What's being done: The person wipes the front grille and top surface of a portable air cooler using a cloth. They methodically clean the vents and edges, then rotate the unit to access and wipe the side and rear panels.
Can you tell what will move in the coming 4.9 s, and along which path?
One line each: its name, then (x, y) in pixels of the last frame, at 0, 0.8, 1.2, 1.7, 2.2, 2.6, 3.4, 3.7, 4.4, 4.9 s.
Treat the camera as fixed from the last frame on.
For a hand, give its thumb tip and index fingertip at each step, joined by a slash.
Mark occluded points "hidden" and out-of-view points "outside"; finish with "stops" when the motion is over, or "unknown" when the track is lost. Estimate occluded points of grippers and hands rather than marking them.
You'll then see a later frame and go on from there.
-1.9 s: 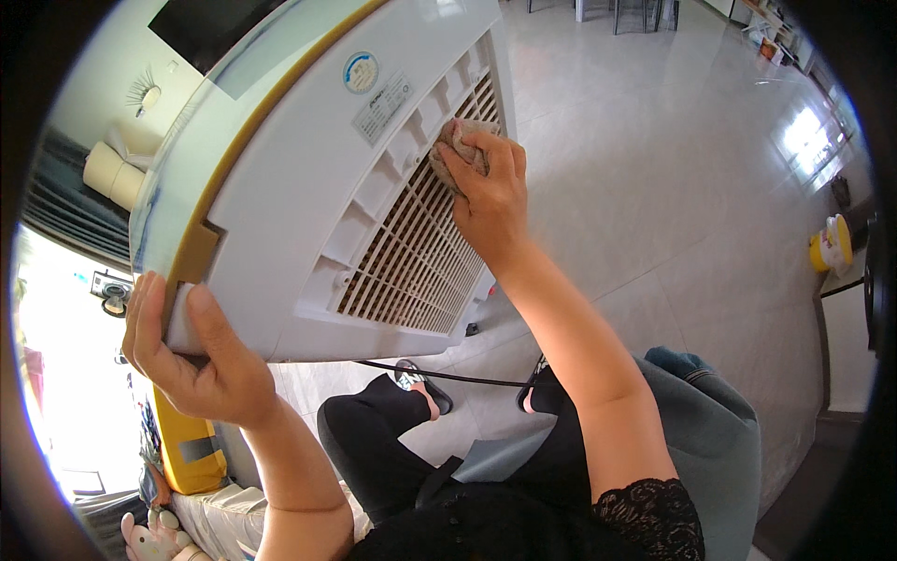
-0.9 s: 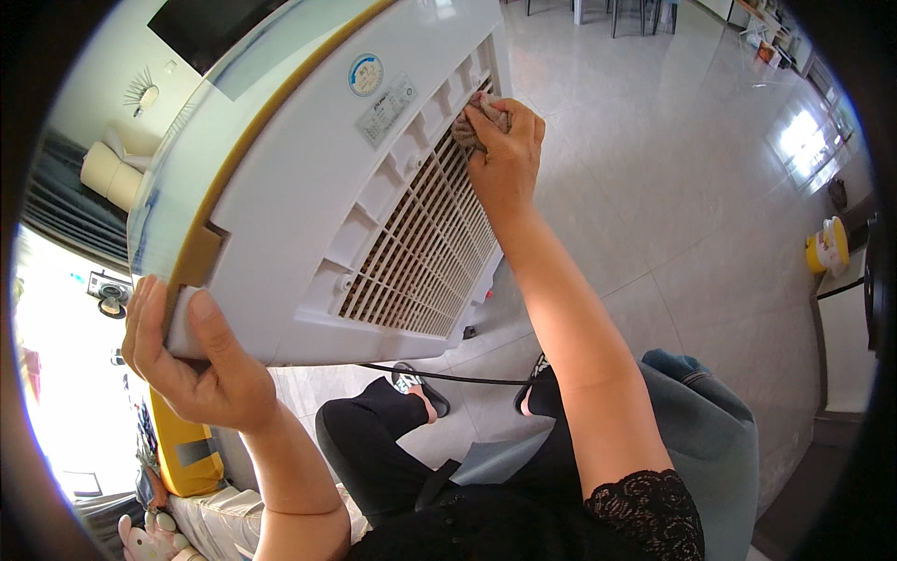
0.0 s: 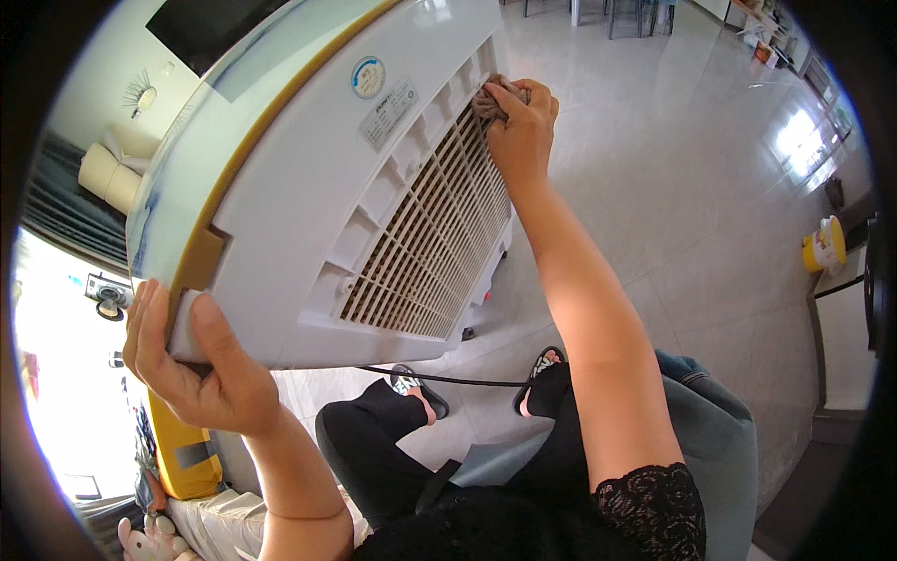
grey-pink cleaning cloth: (495, 98) (502, 103) (428, 221) (421, 224) (420, 235) (437, 201) (397, 267) (400, 263) (400, 259) (372, 308)
left hand: (198, 305)/(165, 290) (200, 308)/(164, 293) (205, 298)/(168, 291) (212, 287)/(180, 282) (218, 281)/(186, 278) (218, 281)/(186, 278) (215, 282)/(183, 280) (223, 281)/(191, 275) (220, 278)/(187, 275) (215, 279)/(183, 277)
right hand: (502, 122)/(489, 88) (507, 127)/(499, 95) (446, 258)/(418, 214) (443, 247)/(409, 212) (447, 261)/(409, 226) (454, 234)/(429, 191) (414, 294)/(386, 258) (419, 287)/(384, 254) (416, 286)/(394, 238) (377, 332)/(356, 307)

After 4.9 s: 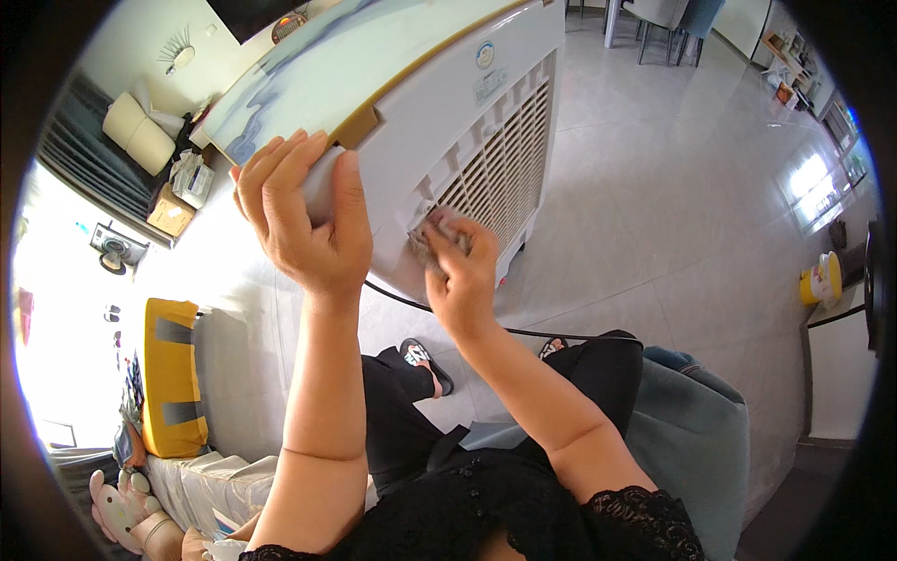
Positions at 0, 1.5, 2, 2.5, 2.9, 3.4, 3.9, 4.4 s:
grey-pink cleaning cloth: (436, 238) (432, 250) (443, 269) (422, 291) (434, 307) (439, 269) (435, 249) (454, 224)
left hand: (348, 154)/(325, 141) (337, 157)/(313, 143) (336, 159)/(306, 142) (316, 172)/(321, 142) (316, 179)/(313, 146) (323, 168)/(301, 143) (320, 165)/(295, 140) (313, 169)/(287, 144)
right hand: (433, 263)/(425, 233) (435, 276)/(425, 244) (440, 284)/(433, 264) (421, 317)/(410, 296) (442, 321)/(425, 308) (440, 291)/(436, 260) (439, 274)/(432, 242) (458, 251)/(451, 216)

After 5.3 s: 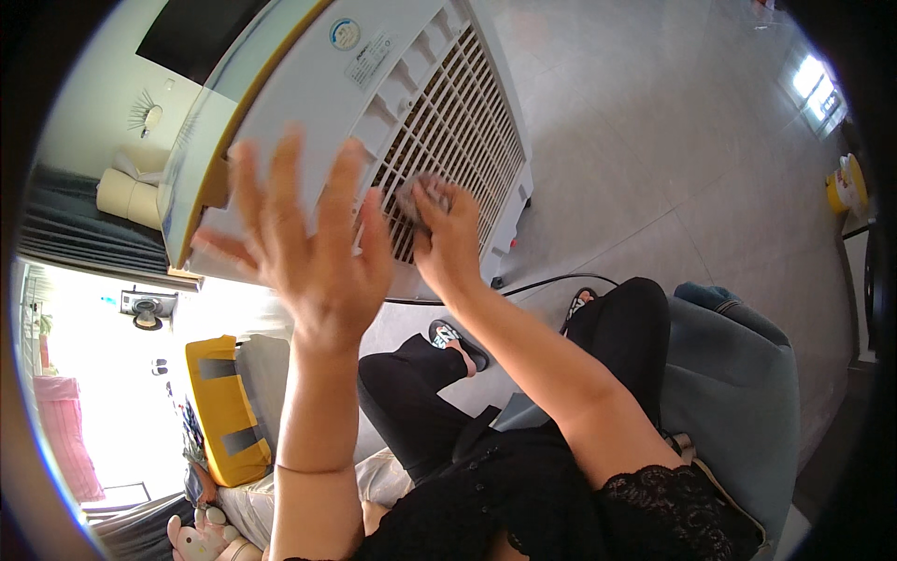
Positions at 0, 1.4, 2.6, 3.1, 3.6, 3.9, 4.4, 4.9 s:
grey-pink cleaning cloth: (422, 198) (622, 206) (801, 345) hidden (399, 426) (406, 386) (423, 229) (427, 228)
black power cord: (521, 289) (519, 274) (590, 306) (502, 200) (360, 401) (382, 369) stops
left hand: (365, 191)/(348, 149) (519, 280)/(511, 277) (545, 339)/(541, 320) (499, 311)/(484, 262) (345, 387)/(347, 375) (330, 407)/(326, 388) (297, 117)/(270, 75) (270, 124)/(229, 84)
right hand: (425, 227)/(411, 187) (630, 202)/(625, 179) (818, 328)/(818, 324) unknown

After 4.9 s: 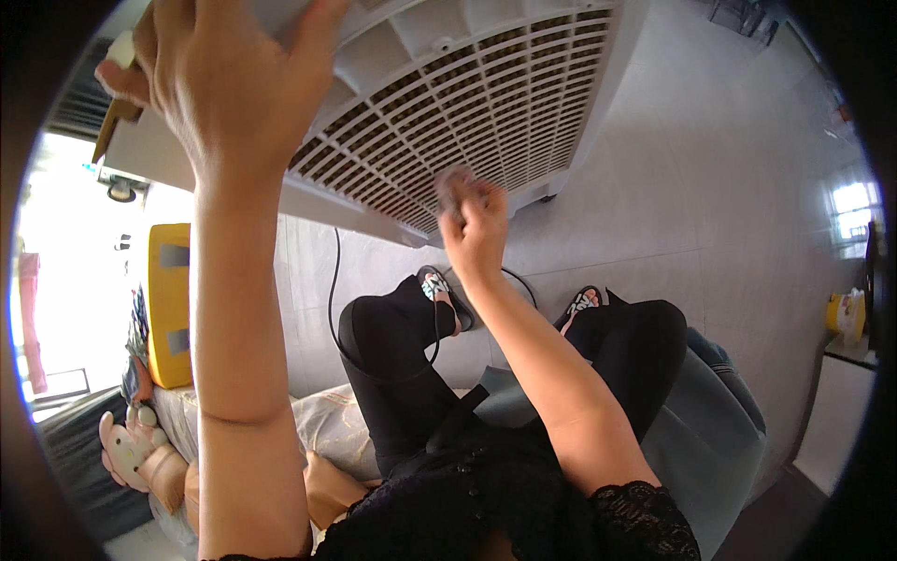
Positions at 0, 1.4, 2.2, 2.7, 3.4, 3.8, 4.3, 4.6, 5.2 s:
grey-pink cleaning cloth: (454, 192) (461, 172) (516, 165) (493, 152) (532, 139) (540, 114) (468, 138) (529, 119) (438, 185)
left hand: outside (273, 19)/outside unknown
right hand: (447, 211)/(452, 180) (461, 168)/(470, 157) (520, 148)/(517, 154) (488, 169)/(487, 138) (528, 157)/(534, 118) (516, 148)/(526, 102) (476, 155)/(463, 117) (525, 132)/(540, 102) (447, 202)/(434, 175)

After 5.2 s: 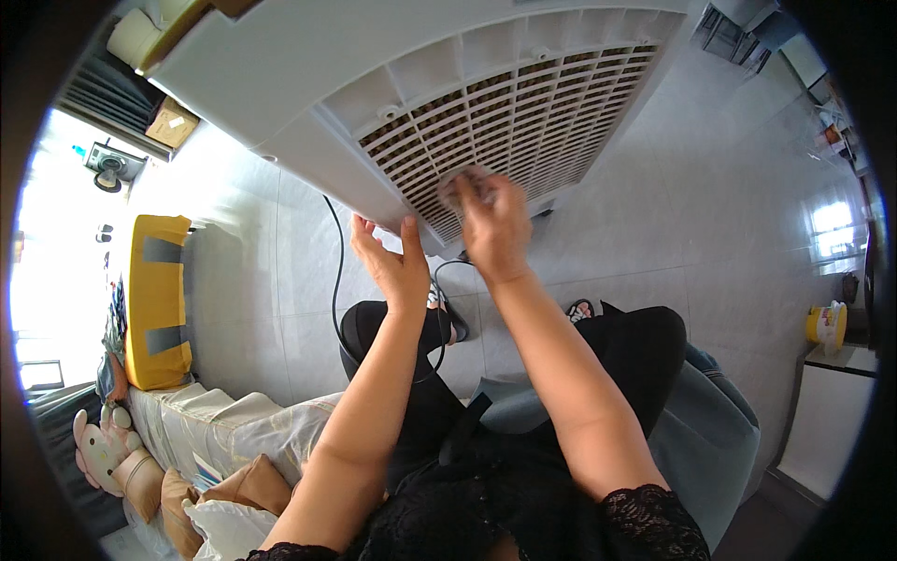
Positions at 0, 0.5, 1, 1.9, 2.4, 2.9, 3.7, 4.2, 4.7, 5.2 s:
grey-pink cleaning cloth: (464, 188) (447, 199) (477, 188) (415, 210) (490, 179) (451, 185) (457, 182) (409, 209) (440, 238) (478, 206)
left hand: (413, 219)/(358, 208) (415, 205)/(361, 206) (417, 212)/(366, 210) (412, 216)/(369, 211) (415, 210)/(369, 212) (419, 212)/(370, 214) (418, 215)/(373, 216) (394, 213)/(367, 216) (417, 214)/(362, 213) (418, 212)/(363, 213)
right hand: (470, 205)/(462, 177) (457, 215)/(448, 185) (477, 209)/(479, 174) (425, 214)/(417, 188) (475, 199)/(480, 167) (445, 209)/(442, 177) (442, 208)/(444, 172) (417, 229)/(411, 193) (437, 252)/(440, 218) (463, 224)/(469, 192)

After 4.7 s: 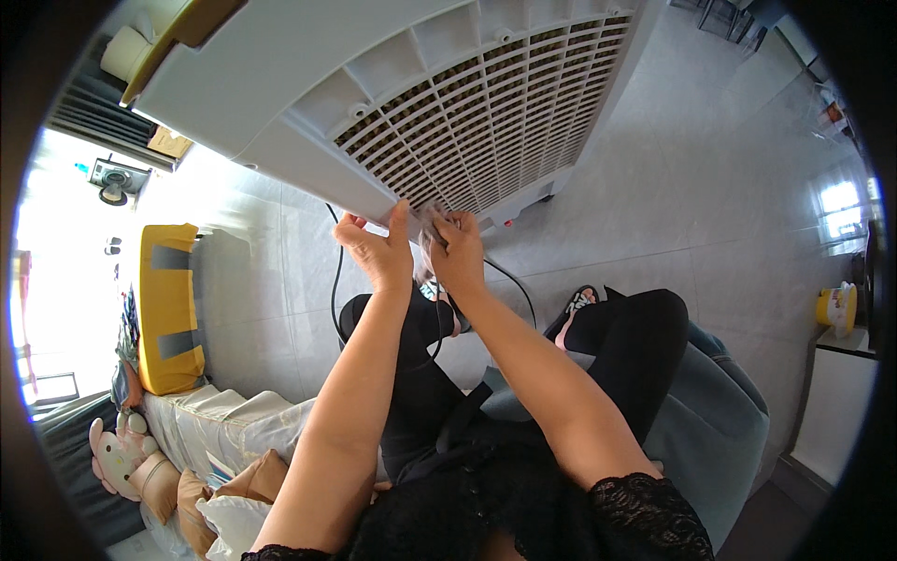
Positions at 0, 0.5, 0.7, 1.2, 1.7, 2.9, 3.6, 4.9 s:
grey-pink cleaning cloth: (433, 227) (468, 193) (440, 210) (455, 206) (421, 216) (426, 234) (430, 230) (457, 231)
left hand: (407, 204)/(354, 207) (408, 202)/(355, 206) (408, 203)/(355, 205) (408, 202)/(357, 206) (401, 206)/(361, 208) (401, 206)/(358, 206) (401, 207)/(359, 207) (424, 222)/(394, 237)
right hand: (431, 241)/(432, 207) (454, 212)/(457, 180) (444, 227)/(441, 198) (449, 225)/(454, 197) (423, 231)/(421, 204) (414, 202)/(423, 203) (428, 195)/(434, 208) (459, 196)/(457, 203)

